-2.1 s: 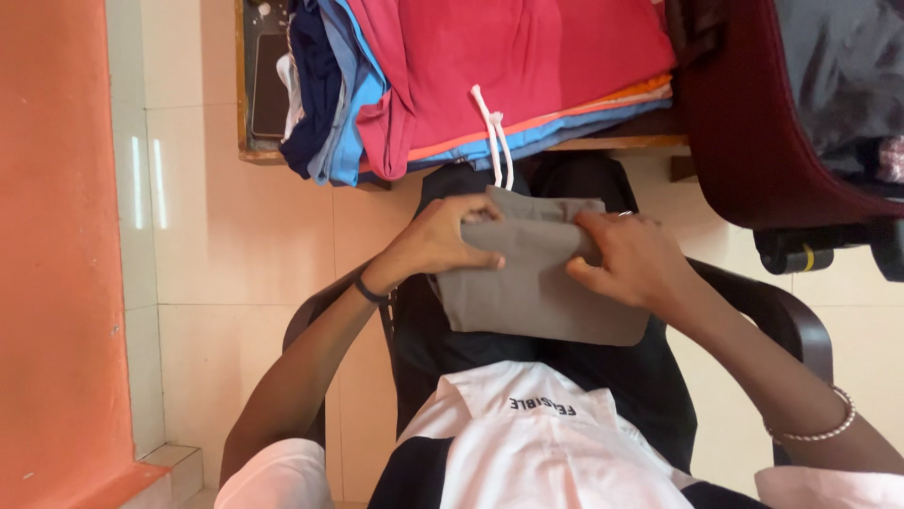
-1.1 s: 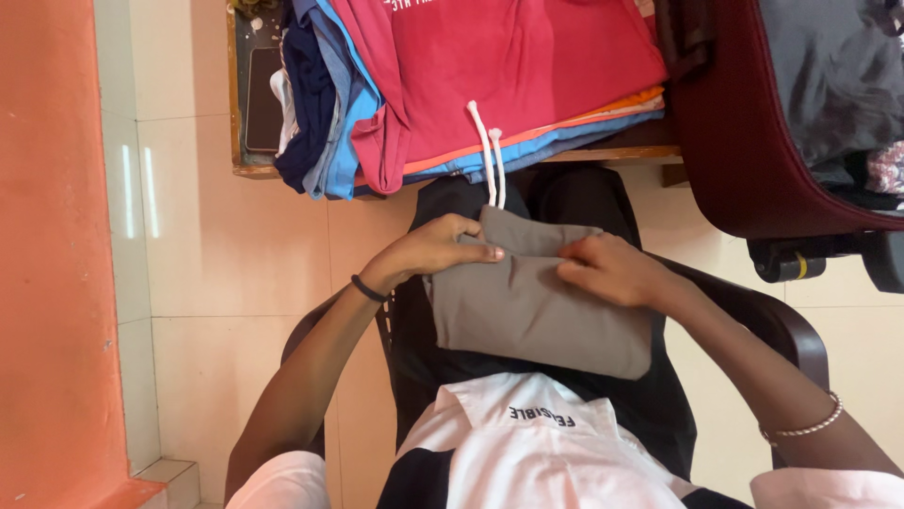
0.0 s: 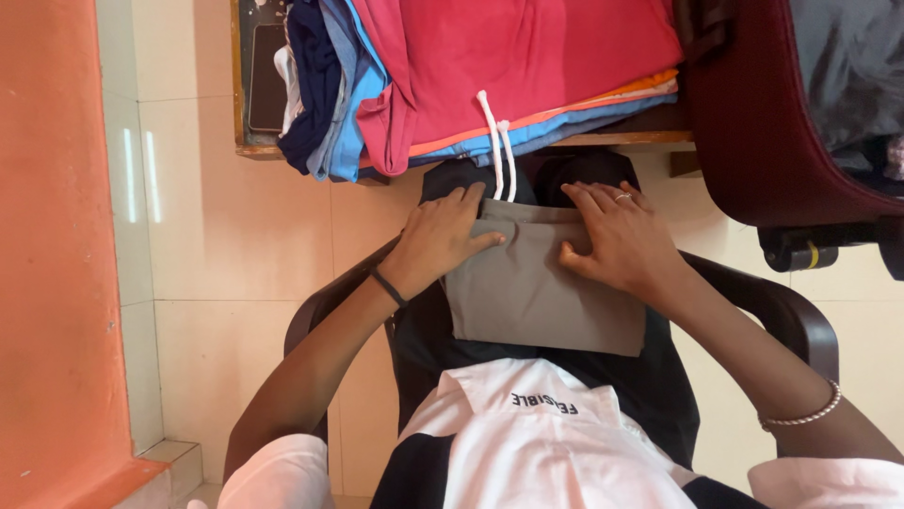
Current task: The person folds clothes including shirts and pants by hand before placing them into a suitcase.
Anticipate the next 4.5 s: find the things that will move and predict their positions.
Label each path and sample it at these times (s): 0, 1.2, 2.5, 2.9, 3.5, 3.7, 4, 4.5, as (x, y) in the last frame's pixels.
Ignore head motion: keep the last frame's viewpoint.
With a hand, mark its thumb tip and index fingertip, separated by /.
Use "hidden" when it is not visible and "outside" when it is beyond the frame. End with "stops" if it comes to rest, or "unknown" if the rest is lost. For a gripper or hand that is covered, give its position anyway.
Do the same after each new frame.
left hand: (501, 240)/(477, 188) (499, 245)/(495, 190) (520, 272)/(489, 233) stops
right hand: (565, 247)/(570, 183) (560, 251)/(579, 219) (550, 263)/(555, 219) stops

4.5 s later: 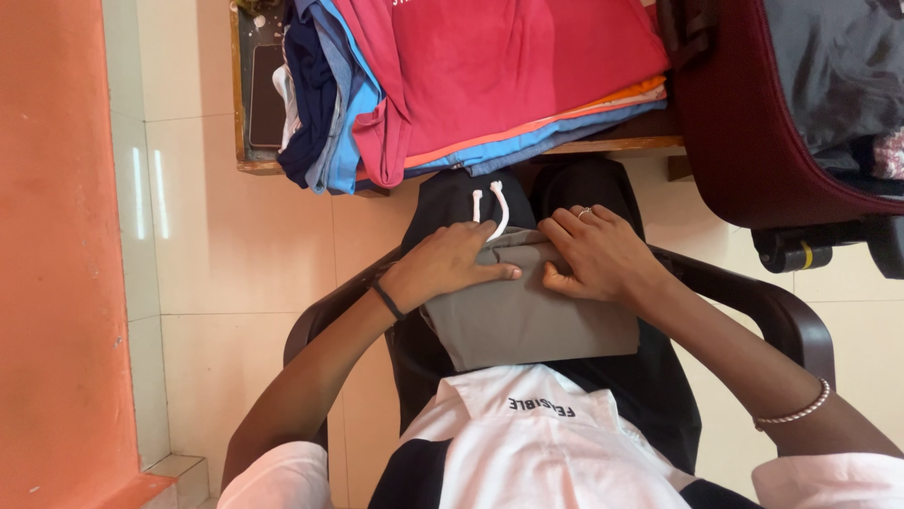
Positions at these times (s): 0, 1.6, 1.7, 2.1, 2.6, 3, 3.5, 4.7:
grey drawstring shorts: (533, 303) hidden outside outside outside stops
red printed t-shirt: (508, 68) (508, 68) (508, 68) (508, 68) (508, 68) (508, 68) (477, 20) (517, 233)
right hand: (548, 268)/(554, 233) (584, 264)/(604, 270) (587, 257)/(605, 263) (613, 249)/(631, 250) (582, 233)/(592, 232) (570, 261)/(560, 243) (572, 245)/(581, 215) (604, 251)/(591, 228)

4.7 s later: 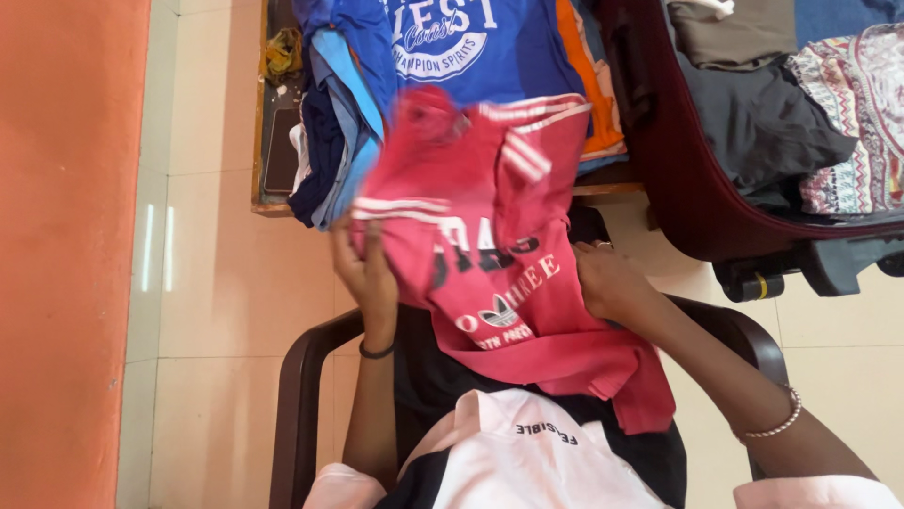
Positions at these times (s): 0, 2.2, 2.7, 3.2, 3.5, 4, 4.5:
red printed t-shirt: (497, 254) (751, 1) (465, 154) (480, 122) (472, 127) (498, 131) (489, 139)
right hand: (577, 275)/(565, 254) (754, 162)/(768, 143) (548, 366)/(551, 339) (597, 296)/(591, 264) (561, 320)/(556, 276) (569, 307)/(570, 291) (640, 297)/(650, 305)

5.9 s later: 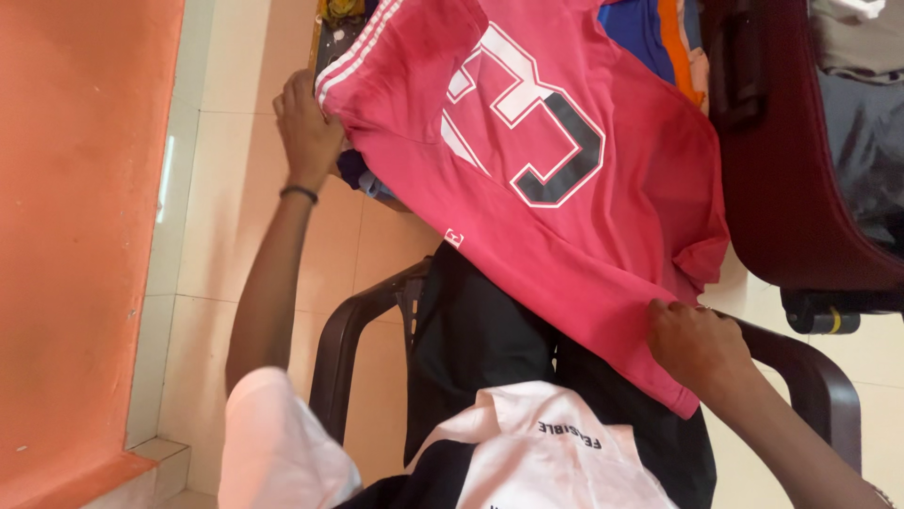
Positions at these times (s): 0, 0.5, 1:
left hand: (326, 109)/(311, 69) (360, 57)/(361, 29) (405, 12)/outside
right hand: (664, 328)/(673, 328) (663, 317)/(674, 305) (663, 310)/(668, 283)

